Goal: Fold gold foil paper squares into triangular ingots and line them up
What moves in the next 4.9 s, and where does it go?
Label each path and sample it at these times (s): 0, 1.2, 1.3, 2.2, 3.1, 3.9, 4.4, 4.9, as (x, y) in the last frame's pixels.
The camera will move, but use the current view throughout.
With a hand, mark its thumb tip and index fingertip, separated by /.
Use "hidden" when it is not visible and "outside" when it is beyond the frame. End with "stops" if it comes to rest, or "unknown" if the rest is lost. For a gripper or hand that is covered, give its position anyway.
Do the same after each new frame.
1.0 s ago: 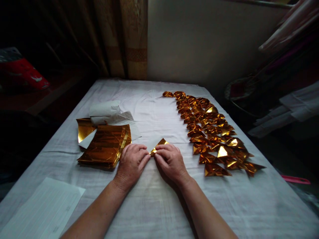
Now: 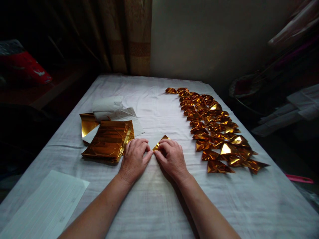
left hand: (151, 151)/(149, 152) (154, 155)/(157, 150) (154, 154)/(156, 150) (153, 154)/(151, 149) (153, 156)/(158, 151) (156, 160)/(161, 153) stops
right hand: (156, 151)/(157, 151) (162, 149)/(158, 148) (168, 148)/(162, 143) (168, 148)/(163, 146) (165, 149)/(163, 149) (162, 147)/(165, 147) (167, 144)/(165, 145) (164, 151)/(160, 149)

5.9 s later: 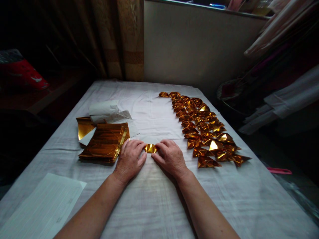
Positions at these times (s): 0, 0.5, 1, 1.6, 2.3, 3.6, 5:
gold foil paper piece: (151, 148) (151, 150) (152, 151) (150, 146) (148, 146) (149, 146) (143, 148)
left hand: (145, 152)/(147, 146) (148, 152)/(147, 150) (148, 151)/(145, 153) (144, 148)/(143, 145) (144, 149)/(146, 147) (141, 148)/(140, 150) (141, 148)/(142, 143)
right hand: (153, 153)/(155, 149) (154, 151)/(155, 149) (158, 149)/(157, 150) (157, 145)/(157, 147) (152, 150)/(150, 141) (157, 151)/(155, 146) (163, 154)/(155, 143)

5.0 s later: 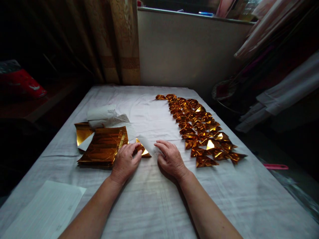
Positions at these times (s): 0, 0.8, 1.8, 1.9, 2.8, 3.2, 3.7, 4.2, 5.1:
gold foil paper piece: (142, 151) (146, 147) (147, 148) stops
left hand: (140, 151)/(141, 146) (142, 153)/(143, 144) (146, 157)/(145, 158) (146, 158)/(146, 158) (147, 157)/(146, 157) (145, 158)/(145, 158) (144, 158)/(145, 158) (142, 156)/(144, 157) (146, 157)/(145, 159)
right hand: (162, 156)/(153, 146) (159, 153)/(152, 141) (153, 158)/(152, 158) (152, 159)/(152, 160) (149, 155)/(153, 155) (156, 150)/(154, 151) (160, 147)/(159, 139) (164, 150)/(158, 141) (153, 156)/(153, 157)

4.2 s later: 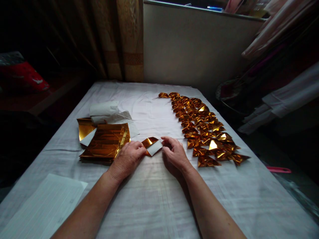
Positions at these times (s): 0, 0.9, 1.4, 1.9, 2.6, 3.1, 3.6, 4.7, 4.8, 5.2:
left hand: (144, 153)/(146, 155) (148, 155)/(146, 157) (148, 155)/(147, 155) (153, 161)/(156, 159) (153, 160)/(156, 159) (152, 161)/(155, 162) (152, 161)/(155, 160) (139, 154)/(141, 152) (139, 153)/(141, 151) (143, 154)/(142, 152)
right hand: (166, 148)/(160, 139) (155, 153)/(154, 155) (159, 150)/(160, 147) (158, 152)/(160, 148) (158, 150)/(159, 147) (160, 148)/(159, 147) (157, 151)/(158, 146) (158, 150)/(155, 151) (155, 154)/(154, 152) (154, 159)/(154, 152)

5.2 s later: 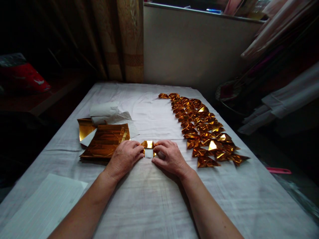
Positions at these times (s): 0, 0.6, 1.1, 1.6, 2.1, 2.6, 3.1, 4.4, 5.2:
gold foil paper piece: (149, 149) (148, 148) (148, 147) (148, 146) (148, 145) (147, 144) (149, 144) (148, 143) (145, 143)
left hand: (143, 154)/(142, 152) (146, 158)/(143, 153) (143, 151)/(143, 152) (142, 149)/(141, 150) (141, 147)/(140, 147) (139, 146)/(140, 144) (140, 147)/(145, 143) (147, 157)/(150, 145) (144, 157)/(147, 144)
right hand: (153, 159)/(154, 153) (151, 157)/(152, 153) (150, 158)/(151, 153) (155, 149)/(153, 150) (156, 145)/(157, 148) (155, 144)/(157, 147) (158, 143)/(157, 145) (149, 158)/(151, 143) (145, 157)/(145, 142)

